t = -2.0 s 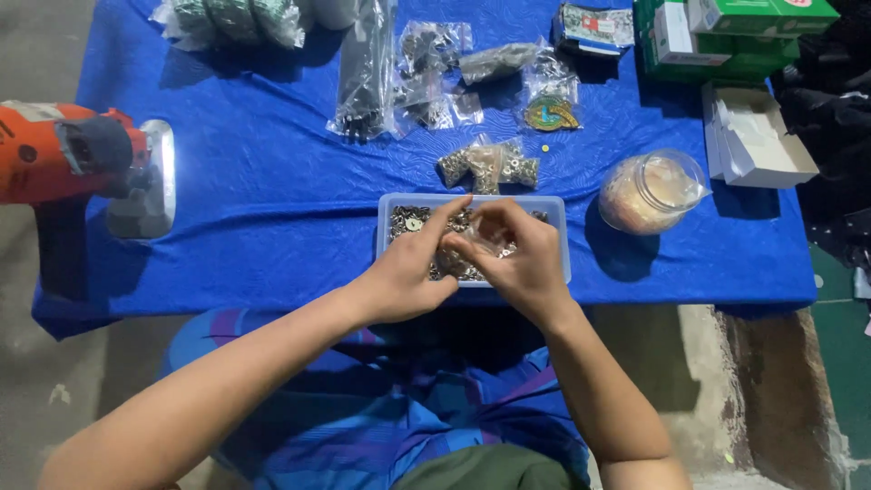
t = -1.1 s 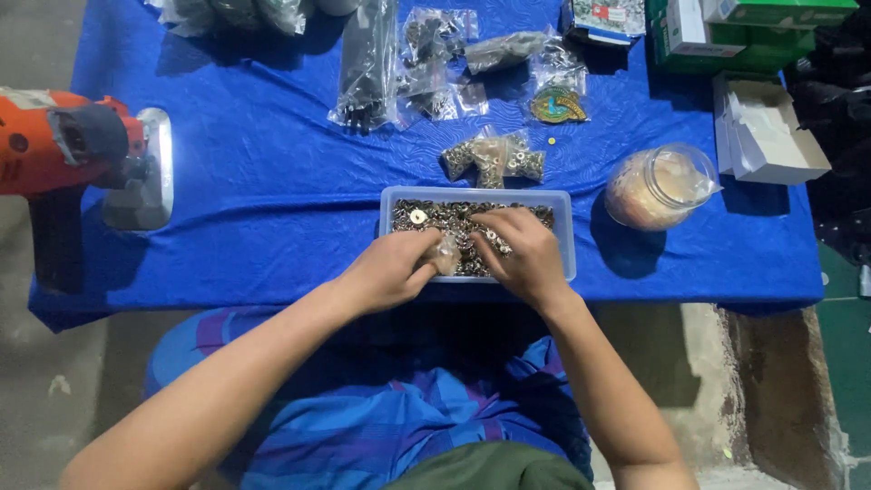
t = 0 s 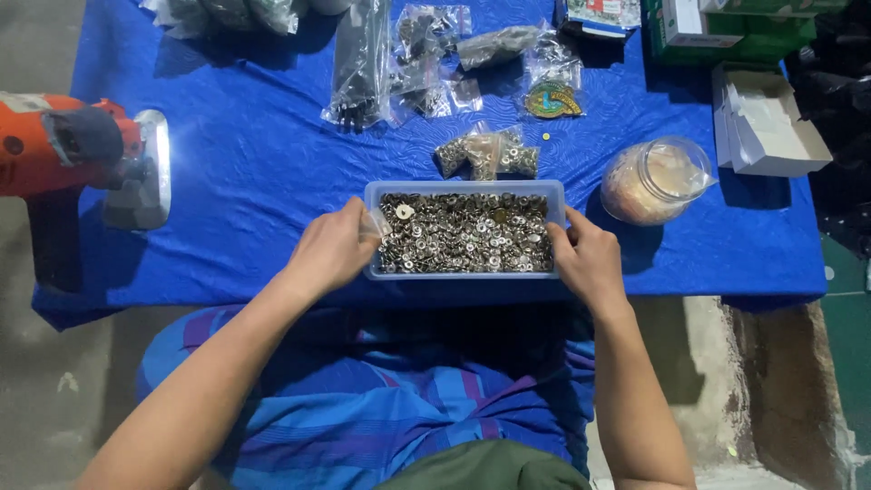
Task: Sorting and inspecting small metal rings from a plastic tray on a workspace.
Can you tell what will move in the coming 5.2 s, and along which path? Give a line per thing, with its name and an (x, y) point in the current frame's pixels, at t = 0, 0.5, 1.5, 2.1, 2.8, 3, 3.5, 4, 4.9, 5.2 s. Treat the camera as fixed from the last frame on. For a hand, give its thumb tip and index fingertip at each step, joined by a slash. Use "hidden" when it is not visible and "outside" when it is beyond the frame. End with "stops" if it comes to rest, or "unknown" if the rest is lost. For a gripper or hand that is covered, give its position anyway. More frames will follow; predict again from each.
small clear plastic bag: (369, 226) (323, 239) (422, 247) (441, 268) (449, 264) (448, 264) (430, 240) (427, 244) (416, 220) (415, 219)
left hand: (372, 240)/(360, 226) (318, 242)/(302, 238) (437, 247)/(433, 240) (444, 281)/(460, 245) (467, 296)/(464, 247) (465, 283)/(467, 244) (443, 256)/(435, 226) (434, 260)/(430, 232) (423, 232)/(417, 210) (420, 233)/(414, 216)
right hand: (552, 225)/(556, 205) (565, 253)/(574, 233) (505, 258)/(501, 243) (454, 271)/(447, 256) (473, 269)/(455, 256) (478, 260)/(454, 251) (467, 232)/(458, 221) (444, 237)/(440, 226) (424, 256)/(429, 242) (433, 234)/(435, 231)

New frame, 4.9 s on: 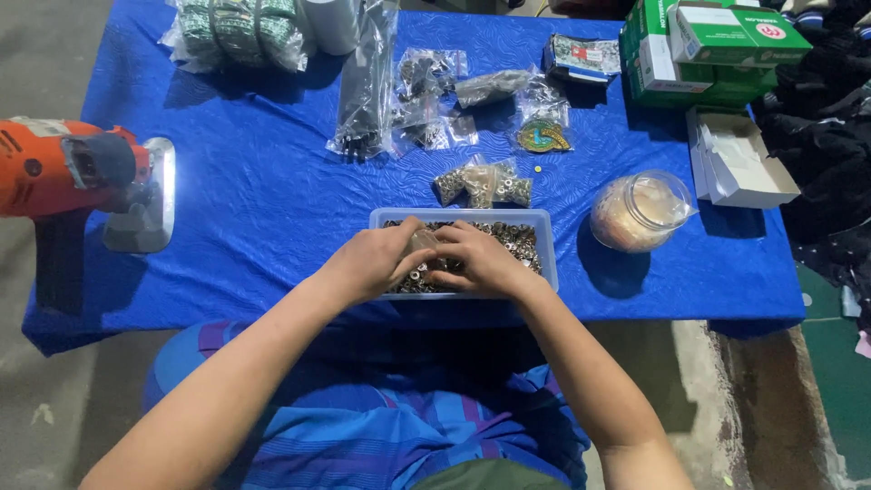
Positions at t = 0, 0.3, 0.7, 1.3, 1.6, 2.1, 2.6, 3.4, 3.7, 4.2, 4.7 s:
left hand: (428, 254)/(422, 233) (425, 256)/(418, 240) (429, 254)/(419, 236) (430, 258)/(423, 238) (430, 259)/(424, 242) (424, 246)/(417, 225) (434, 268)/(434, 240) (433, 256)/(423, 225) (427, 254)/(419, 223) (429, 260)/(424, 230) (443, 268)/(434, 239)
right hand: (427, 278)/(432, 265) (436, 258)/(438, 255) (439, 255)/(440, 248) (446, 246)/(445, 236) (447, 249)/(446, 241) (448, 254)/(445, 242) (440, 247)/(434, 249) (439, 260)/(441, 256) (442, 247)/(434, 245) (443, 242)/(436, 238) (442, 245)/(439, 237)

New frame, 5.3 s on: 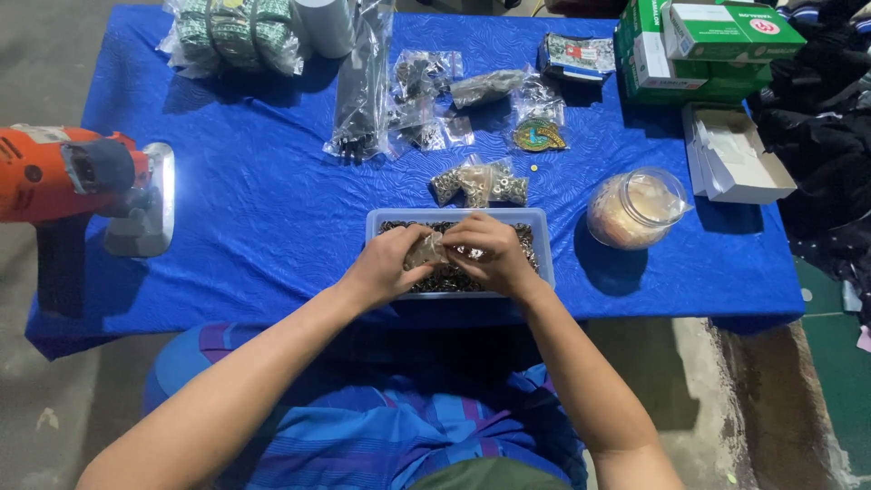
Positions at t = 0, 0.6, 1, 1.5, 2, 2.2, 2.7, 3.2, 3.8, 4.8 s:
small clear plastic bag: (426, 252) (424, 247) (411, 235) (416, 243) (417, 246) (418, 245) (426, 254) stops
left hand: (438, 269)/(434, 234) (432, 266)/(429, 238) (423, 249)/(424, 229) (426, 258)/(424, 237) (425, 261)/(422, 237) (426, 261)/(421, 238) (427, 269)/(426, 242) (428, 265)/(425, 240) (432, 260)/(423, 239) (435, 267)/(434, 240)
right hand: (440, 248)/(434, 245) (447, 236)/(444, 231) (430, 256)/(435, 237) (438, 242)/(439, 237) (446, 242)/(441, 235) (453, 236)/(458, 224) (439, 259)/(438, 249) (447, 249)/(446, 246) (443, 264)/(444, 254) (467, 242)/(456, 235)

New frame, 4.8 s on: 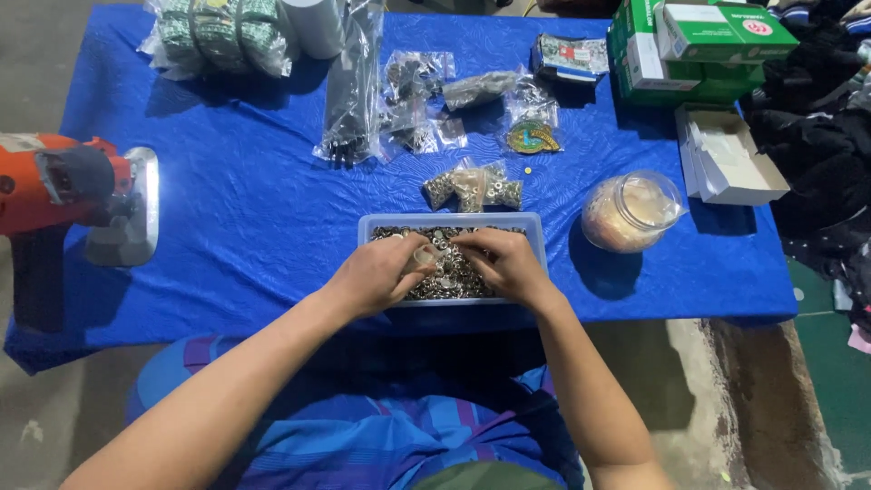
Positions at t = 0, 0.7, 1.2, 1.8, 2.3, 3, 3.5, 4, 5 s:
small clear plastic bag: (422, 259) (427, 264) (429, 267) (427, 266) (426, 265) (427, 264) (428, 264) (429, 266) (412, 244)
left hand: (429, 274)/(428, 246) (431, 277)/(430, 252) (430, 282)/(431, 257) (431, 280)/(431, 255) (428, 280)/(431, 254) (428, 281)/(431, 255) (427, 280)/(430, 254) (426, 280)/(429, 256) (416, 254)/(419, 238)
right hand: (461, 248)/(450, 240) (480, 250)/(474, 234) (472, 259)/(468, 250) (482, 253)/(475, 243) (477, 258)/(479, 240) (475, 249)/(470, 246) (480, 251)/(477, 239) (489, 238)/(482, 228) (424, 263)/(424, 247)

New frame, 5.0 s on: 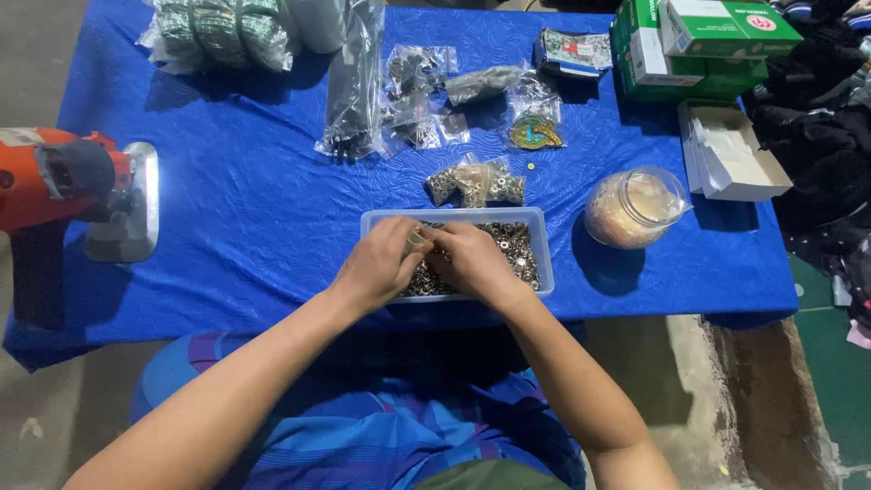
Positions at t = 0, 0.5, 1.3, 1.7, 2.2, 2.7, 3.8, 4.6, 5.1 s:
small clear plastic bag: (415, 240) (413, 237) (418, 248) (403, 250) (404, 256) (430, 248) (422, 236) (432, 260) (435, 262)
left hand: (419, 249)/(422, 233) (424, 249)/(423, 230) (428, 259)/(428, 238) (424, 252)/(430, 247) (439, 248)/(450, 208) (427, 262)/(431, 236) (451, 254)/(440, 227) (438, 266)/(435, 251) (434, 269)/(432, 252)
right hand: (427, 258)/(428, 242) (456, 255)/(451, 245) (467, 241)/(457, 231) (474, 242)/(459, 229) (467, 250)/(458, 235) (474, 257)/(475, 246) (453, 257)/(456, 235) (462, 248)/(457, 242) (461, 248)/(461, 245)

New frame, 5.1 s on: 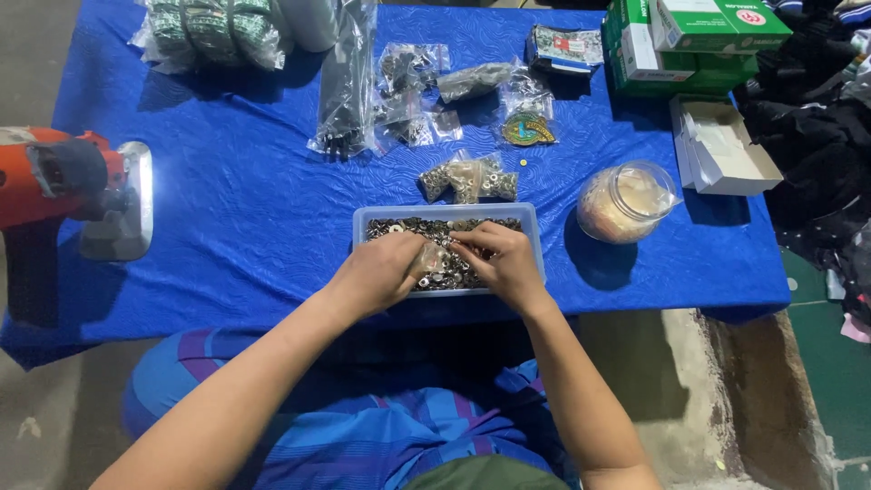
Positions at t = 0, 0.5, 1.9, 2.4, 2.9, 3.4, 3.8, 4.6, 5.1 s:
left hand: (426, 264)/(425, 248) (426, 263)/(425, 243) (439, 268)/(433, 244) (435, 258)/(432, 239) (434, 251)/(433, 237) (439, 264)/(437, 239) (439, 261)/(437, 238) (449, 266)/(443, 243) (447, 268)/(443, 243)
right hand: (453, 243)/(453, 240) (457, 245)/(450, 232) (444, 252)/(442, 247) (462, 238)/(466, 224) (457, 251)/(450, 245) (465, 250)/(465, 235) (468, 249)/(468, 238) (479, 243)/(473, 235) (472, 250)/(469, 241)

